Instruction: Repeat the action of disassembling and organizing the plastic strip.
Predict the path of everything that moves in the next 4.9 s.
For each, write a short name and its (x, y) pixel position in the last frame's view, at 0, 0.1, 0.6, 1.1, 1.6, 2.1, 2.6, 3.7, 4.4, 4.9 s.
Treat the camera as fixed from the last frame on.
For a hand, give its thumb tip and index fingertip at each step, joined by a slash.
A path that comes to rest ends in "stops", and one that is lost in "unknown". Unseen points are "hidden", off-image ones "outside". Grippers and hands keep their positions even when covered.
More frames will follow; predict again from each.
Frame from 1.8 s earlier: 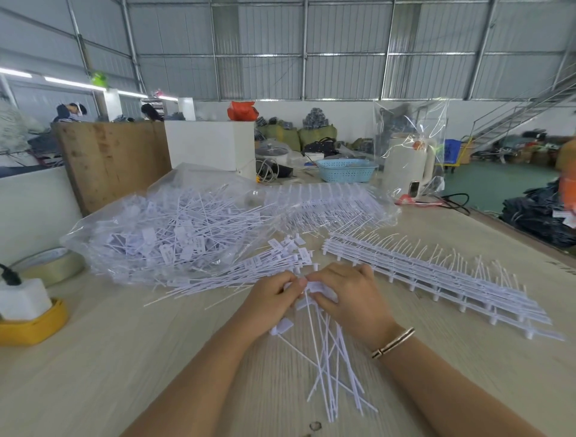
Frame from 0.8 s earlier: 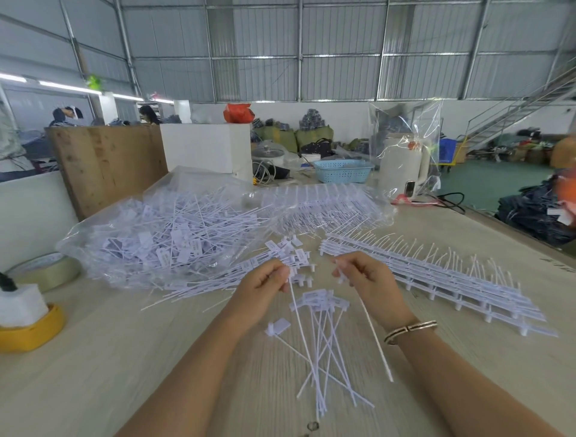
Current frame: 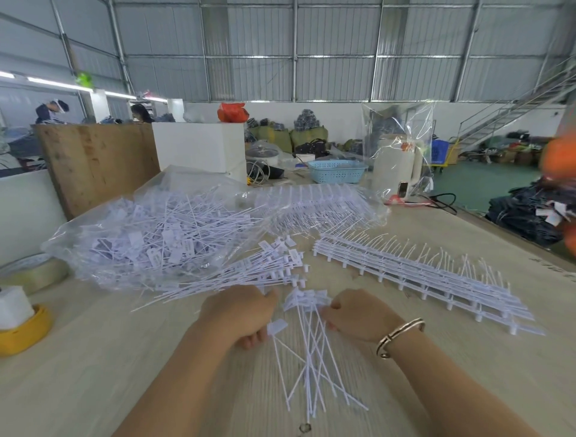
bunch of white plastic tag ties: (311, 342) (302, 338) (297, 308) (274, 294) (267, 286) (270, 276) (256, 277) hidden hidden hidden
strip of joined white plastic tags: hidden hidden hidden hidden hidden (422, 277) (425, 280) (336, 336) (211, 290) (212, 284)
stack of white plastic tag strips: (419, 274) (419, 274) (419, 274) (419, 274) (419, 274) (419, 274) (425, 282) (434, 277) (429, 273) (424, 270)
left hand: (276, 289)/(259, 340) (283, 289)/(266, 322) (286, 318)/(298, 302) (263, 300)/(264, 277) (234, 290)/(255, 259) (278, 286)/(273, 288) (329, 292)/(330, 297) (322, 242)/(318, 258) (266, 243)/(264, 247) (265, 238)/(250, 255)
right hand: (317, 306)/(335, 331) (310, 306)/(330, 330) (320, 299)/(313, 315) (338, 284)/(326, 298) (338, 285)/(328, 295) (357, 288)/(355, 281) (360, 273)/(360, 269) (369, 253)/(369, 264) (347, 266)/(345, 279) (355, 266)/(353, 274)

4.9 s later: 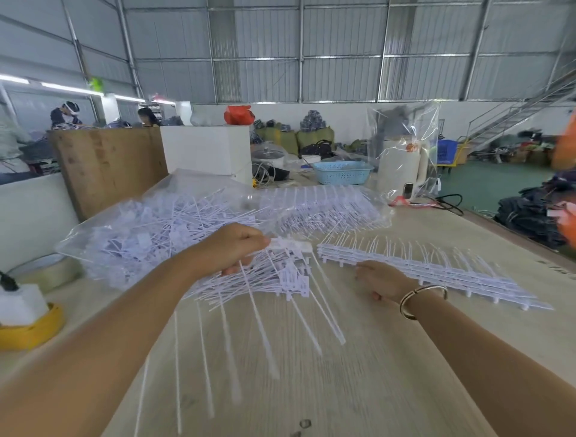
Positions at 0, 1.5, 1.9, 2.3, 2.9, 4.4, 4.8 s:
strip of joined white plastic tags: (216, 284) (202, 330) (203, 330) (194, 330) (193, 330) (210, 326) (201, 325)
white plastic tag tie: hidden hidden hidden (324, 312) (311, 337) stops
left hand: (268, 239)/(252, 256) (309, 293)/(305, 298) (310, 291)/(303, 294) (304, 290)/(308, 292) (299, 296)/(308, 286) (304, 288)/(294, 297) (292, 287)/(298, 295)
right hand: (357, 268)/(356, 275) (309, 300)/(314, 291) (311, 285)/(312, 291) (325, 287)/(330, 284) (305, 293)/(299, 276) (312, 282)/(309, 292) (304, 304)/(307, 292)

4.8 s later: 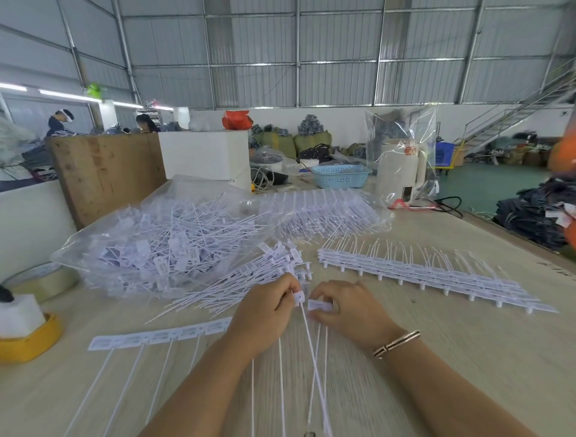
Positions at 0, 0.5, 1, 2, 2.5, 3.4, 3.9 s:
strip of joined white plastic tags: (202, 333) (204, 335) (210, 333) (221, 327) (224, 326) (217, 327) (227, 325)
white plastic tag tie: (326, 332) (323, 348) (323, 348) (323, 348) (323, 348) hidden hidden
white plastic tag tie: hidden hidden hidden hidden (331, 333) (321, 337) (332, 355)
left hand: (294, 293)/(300, 301) (294, 296)/(298, 293) (296, 292)/(299, 282) (303, 299)/(299, 304) (302, 291)/(302, 300) (284, 294)/(300, 285) (295, 302)/(305, 286)
right hand: (306, 310)/(308, 298) (301, 301)/(292, 283) (305, 303)/(301, 292) (306, 298)/(306, 298) (307, 294)/(306, 302) (304, 302)/(301, 292) (295, 312)/(293, 298)

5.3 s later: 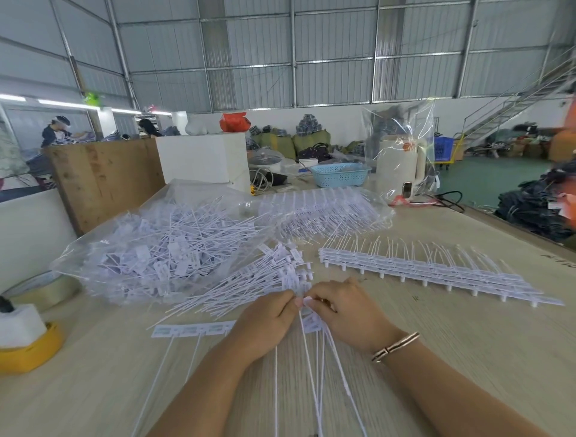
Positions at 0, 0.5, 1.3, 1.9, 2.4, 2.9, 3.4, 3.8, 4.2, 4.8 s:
strip of joined white plastic tags: (225, 331) (224, 328) (233, 327) (226, 327) (229, 326) (231, 319) (220, 318) (226, 317) (237, 317) (262, 320)
left hand: (301, 296)/(293, 318) (295, 296)/(288, 318) (288, 299)/(304, 274) (296, 294)/(284, 314) (303, 292)/(288, 311) (306, 294)/(293, 308) (282, 280)/(282, 298) (282, 290)/(296, 290) (284, 295)/(302, 272) (291, 295)/(282, 321)
right hand: (305, 296)/(306, 306) (319, 289)/(319, 288) (295, 313)/(285, 288) (300, 309)/(299, 295) (303, 300)/(303, 297) (307, 296)/(306, 309) (302, 312)/(308, 300) (315, 274)/(303, 267) (303, 309)/(291, 293) (300, 315)/(301, 300)

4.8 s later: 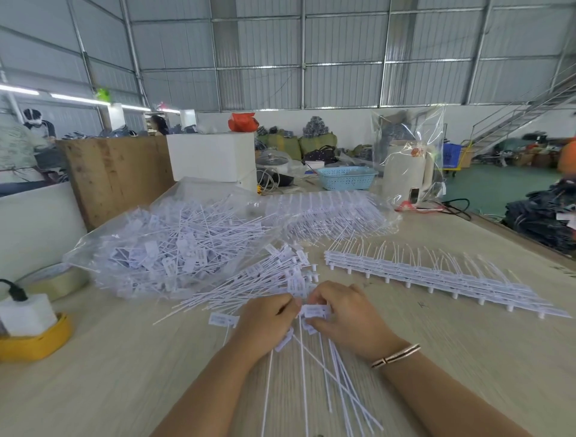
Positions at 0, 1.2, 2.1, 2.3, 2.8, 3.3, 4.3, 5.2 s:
strip of joined white plastic tags: (268, 320) (257, 321) (268, 318) (281, 312) (287, 307) (288, 304) (275, 297) (294, 304)
left hand: (298, 296)/(288, 322) (294, 286)/(286, 310) (292, 295)/(303, 282) (295, 292)/(300, 295) (299, 293)/(297, 307) (304, 294)/(297, 304) (280, 288)/(284, 289) (298, 293)/(301, 290)
right hand: (306, 316)/(308, 301) (333, 285)/(336, 291) (302, 311)/(292, 282) (314, 302)/(309, 286) (310, 301)/(311, 290) (312, 295)/(311, 293) (306, 308)/(310, 296) (309, 306)/(302, 286)

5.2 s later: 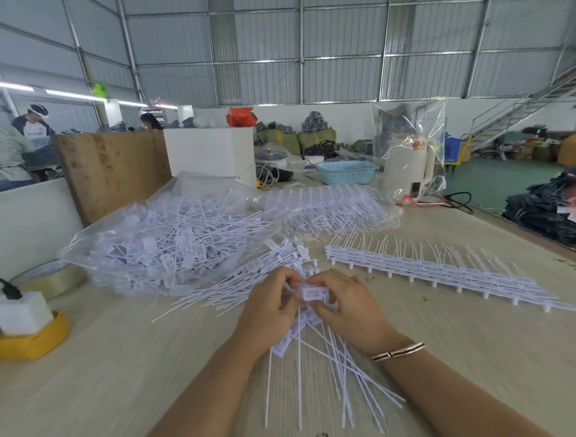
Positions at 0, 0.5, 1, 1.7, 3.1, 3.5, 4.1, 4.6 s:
strip of joined white plastic tags: (295, 299) (299, 298) (297, 298) (285, 291) (305, 292) (302, 293) (293, 288) hidden
left hand: (299, 289)/(302, 285) (301, 291)/(306, 294) (306, 292)/(306, 293) (295, 283)/(300, 280) (303, 286)/(309, 294) (304, 287)/(309, 293) (297, 278)/(302, 290) (291, 272)/(274, 296)
right hand: (311, 301)/(303, 281) (309, 301)/(310, 288) (313, 290)/(311, 290) (340, 274)/(339, 281) (315, 296)/(314, 286) (315, 285)/(313, 287) (311, 298)/(312, 287) (349, 267)/(355, 289)

